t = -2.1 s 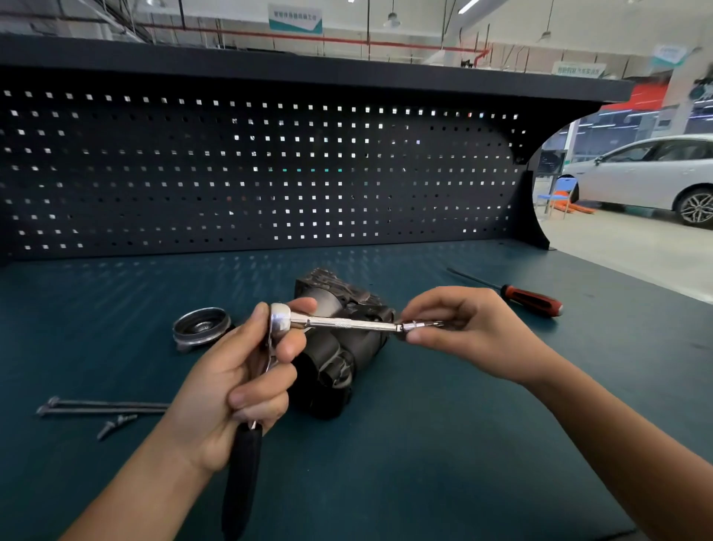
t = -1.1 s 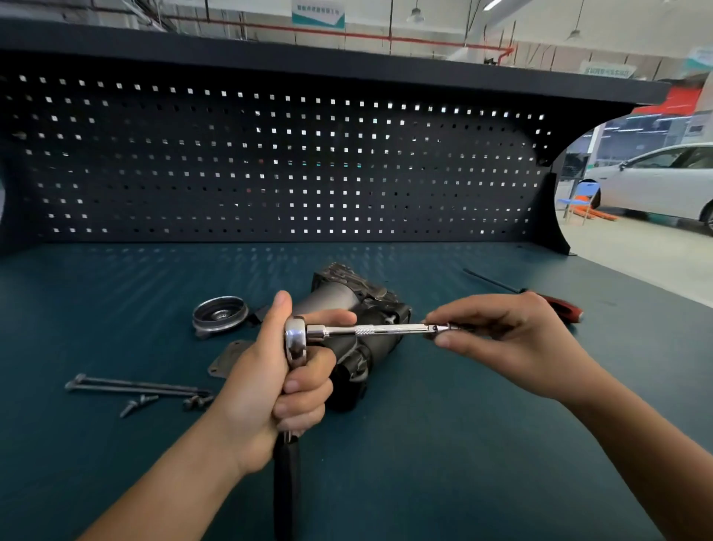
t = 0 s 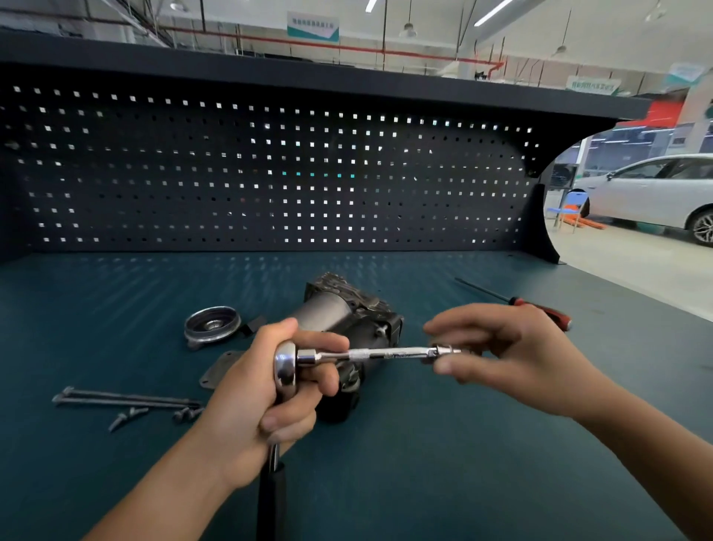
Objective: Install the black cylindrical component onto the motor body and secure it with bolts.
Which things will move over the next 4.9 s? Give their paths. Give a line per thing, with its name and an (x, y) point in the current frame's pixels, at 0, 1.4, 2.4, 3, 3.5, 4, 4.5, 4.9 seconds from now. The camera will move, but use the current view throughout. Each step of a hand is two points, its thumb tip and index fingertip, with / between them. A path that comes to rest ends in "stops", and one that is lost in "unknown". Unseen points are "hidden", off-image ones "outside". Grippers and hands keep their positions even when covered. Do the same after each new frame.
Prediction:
ratchet wrench with black handle: (274, 457) (243, 432) (264, 445) (279, 443) (265, 443) (257, 431) (267, 442) (262, 443)
chrome extension bar with bit socket: (368, 354) (338, 341) (346, 347) (361, 341) (374, 339) (377, 324) (378, 328) (374, 338)
left hand: (296, 326)/(345, 357) (257, 301)/(318, 349) (263, 316)/(330, 357) (303, 307)/(353, 327) (303, 327)/(348, 307) (280, 295)/(325, 284) (309, 312)/(354, 293) (293, 326)/(339, 305)
right hand: (433, 369)/(425, 338) (419, 334)/(398, 334) (419, 331)/(402, 343) (351, 346)/(364, 353) (371, 340)/(376, 348) (379, 317)/(385, 330) (378, 332)/(374, 340) (375, 334)/(375, 339)

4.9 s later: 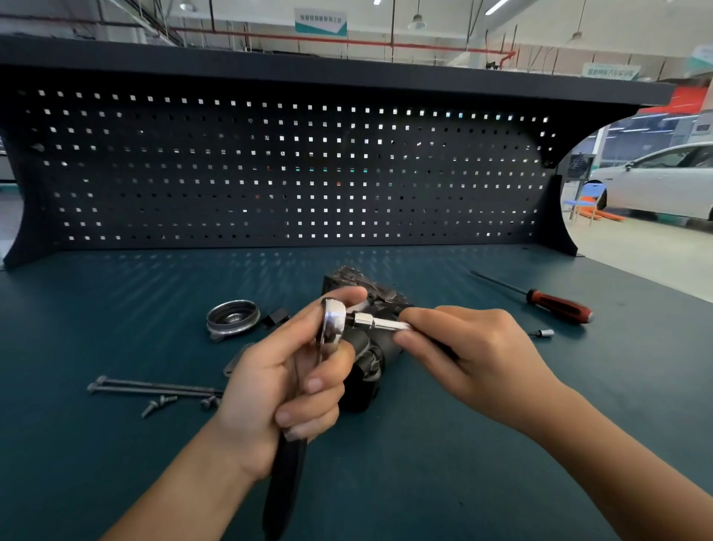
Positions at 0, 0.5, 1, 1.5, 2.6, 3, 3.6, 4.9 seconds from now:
ratchet wrench with black handle: (295, 424) (318, 446) (255, 449) (312, 361) (341, 343) (356, 358) (354, 362) (327, 366)
chrome extension bar with bit socket: (399, 326) (400, 345) (356, 336) (322, 309) (321, 306) (336, 307) (340, 303) (318, 311)
silver and black motor assembly: (359, 330) (359, 330) (359, 330) (375, 326) (377, 318) stops
left hand: (323, 312)/(365, 293) (350, 324)/(389, 310) (302, 354)/(309, 357) (357, 382)/(348, 339) (383, 371)/(351, 331) (383, 376)/(362, 335) (352, 400)/(351, 344) (352, 392)/(337, 348)
right hand: (400, 322)/(397, 328) (392, 350)/(410, 363) (414, 321)/(427, 297) (397, 335)/(396, 318) (393, 322)/(406, 293) (395, 325)/(398, 305) (388, 300)/(395, 295) (394, 325)/(398, 303)

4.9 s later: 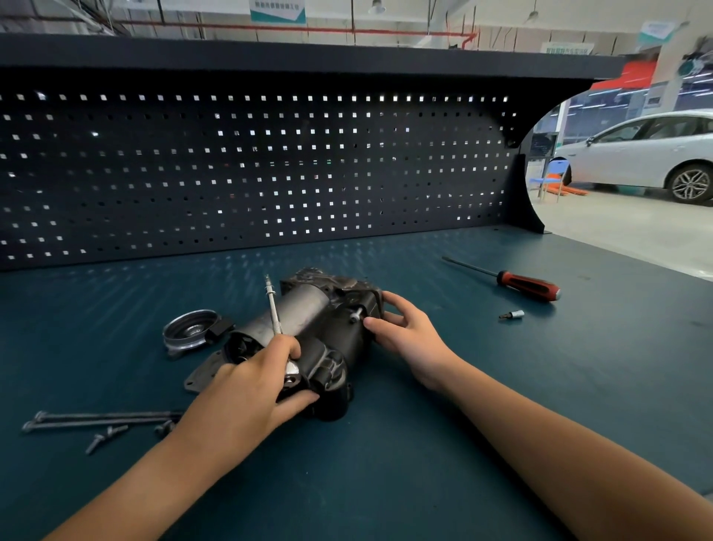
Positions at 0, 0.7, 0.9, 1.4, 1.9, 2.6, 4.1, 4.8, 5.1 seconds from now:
ratchet wrench with black handle: (290, 376) (288, 376) (288, 372) (290, 374) (193, 364) (185, 339) (198, 342) (217, 418) (215, 340)
chrome extension bar with bit socket: (275, 318) (278, 307) (276, 303) (282, 299) (315, 337) (326, 356) (325, 364) (326, 367) (319, 360)
silver and black motor assembly: (315, 329) (321, 327) (317, 327) (314, 324) (321, 326) (327, 327) (335, 331) (322, 341) (330, 338)
left hand: (319, 400)/(298, 356) (306, 407)/(298, 352) (307, 401)/(295, 350) (325, 376)/(300, 350) (301, 419)/(304, 377) (280, 444)/(260, 418) (318, 442)/(262, 388) (258, 389)/(283, 436) (274, 365)/(267, 361)
right hand: (363, 322)/(364, 299) (363, 316)/(364, 298) (362, 313)/(358, 298) (360, 308)/(358, 296) (362, 308)/(363, 294) (362, 308)/(365, 294) (353, 305)/(367, 301) (355, 307)/(365, 298) (357, 310)/(362, 304)

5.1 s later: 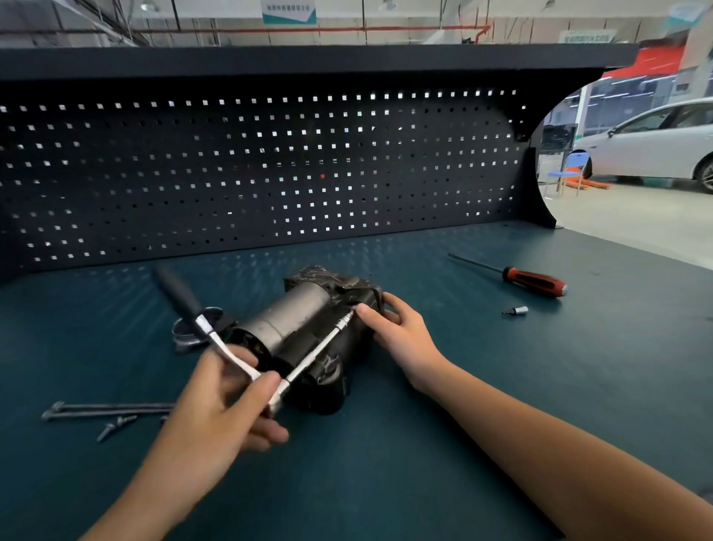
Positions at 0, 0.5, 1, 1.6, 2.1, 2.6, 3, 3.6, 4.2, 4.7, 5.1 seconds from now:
ratchet wrench with black handle: (212, 335) (325, 428) (242, 356) (265, 344) (347, 414) (275, 353) (262, 312) (228, 334) (179, 359) (178, 363) (188, 351)
chrome extension bar with bit socket: (312, 355) (309, 357) (334, 363) (335, 358) (331, 355) (320, 360) (318, 351) (307, 358) (310, 371) stops
left hand: (269, 359)/(262, 355) (300, 400)/(300, 395) (308, 388)/(314, 393) (309, 378)/(314, 384) (336, 420)/(328, 401) (296, 395)/(311, 388) (283, 360)/(302, 355) (264, 387)/(286, 369) (255, 390)/(275, 400) (252, 385)/(276, 401) (258, 383)/(283, 394)
right hand: (355, 307)/(360, 300) (345, 298)/(365, 296) (376, 300)/(370, 304) (381, 314)/(380, 295) (379, 301)/(380, 310) (358, 336)/(365, 307) (383, 315)/(378, 316) (379, 302)/(378, 316) (380, 304)/(368, 301) (380, 304)/(371, 296) (380, 302)/(372, 291)

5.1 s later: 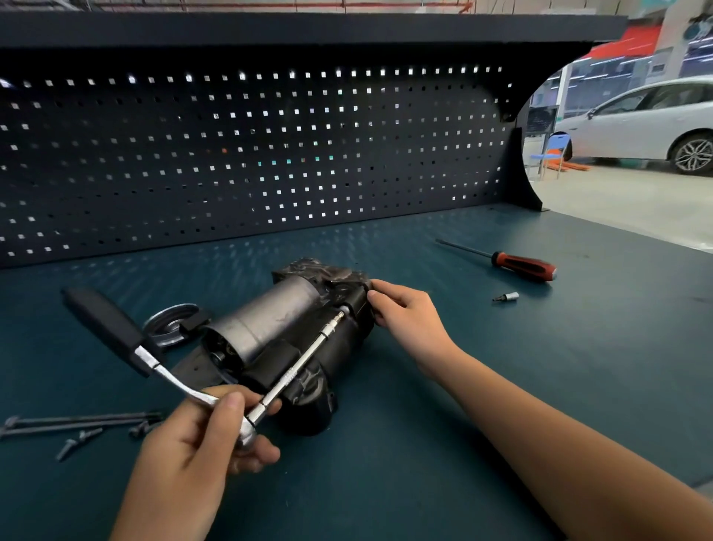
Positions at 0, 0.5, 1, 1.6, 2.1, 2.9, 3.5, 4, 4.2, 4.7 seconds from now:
ratchet wrench with black handle: (149, 359) (242, 371) (207, 397) (284, 454) (195, 316) (241, 367) (155, 321) (302, 460) (274, 448) (295, 436)
chrome extension bar with bit socket: (295, 369) (289, 335) (299, 362) (302, 347) (297, 361) (304, 364) (287, 356) (300, 357) (289, 354) (305, 344)
left hand: (234, 390)/(263, 401) (248, 362)/(251, 348) (279, 394)/(298, 362) (274, 394)/(305, 375) (261, 327)/(264, 376) (284, 391)/(282, 390) (268, 378)/(240, 387) (277, 410)/(260, 410) (279, 402)/(248, 398) (308, 404)/(277, 395)
right hand: (367, 293)/(358, 281) (360, 300)/(349, 292) (343, 322)/(345, 295) (345, 311)/(344, 295) (346, 314)/(348, 295) (349, 316)/(354, 294) (348, 319)/(359, 279) (349, 318)/(351, 288) (348, 317)/(358, 282) (351, 309)/(365, 292)

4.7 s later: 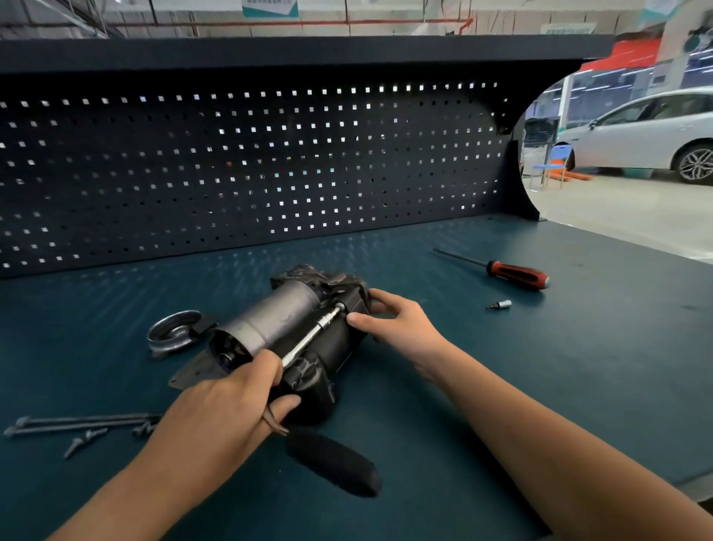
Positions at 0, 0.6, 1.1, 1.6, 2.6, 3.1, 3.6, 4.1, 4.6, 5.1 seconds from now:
ratchet wrench with black handle: (287, 435) (261, 365) (315, 396) (189, 360) (222, 300) (203, 319) (334, 412) (243, 293) (201, 349) (219, 314)
chrome extension bar with bit socket: (299, 348) (323, 350) (319, 357) (311, 354) (320, 346) (315, 351) (309, 354) (312, 349) (319, 353) (320, 353)
left hand: (301, 404)/(271, 396) (311, 380)/(301, 397) (331, 410)/(298, 384) (264, 347)/(284, 377) (293, 338)/(294, 359) (284, 347)/(295, 356) (296, 404)/(294, 385) (280, 339)/(287, 338) (277, 353)/(301, 353) (277, 349)/(301, 344)
right hand: (346, 316)/(359, 300) (342, 316)/(347, 297) (325, 312)/(346, 347) (334, 315)/(339, 341) (320, 305)/(333, 340) (326, 307)/(337, 339) (323, 315)/(339, 343) (323, 305)/(339, 344) (327, 315)/(339, 342) (326, 311)/(338, 340)

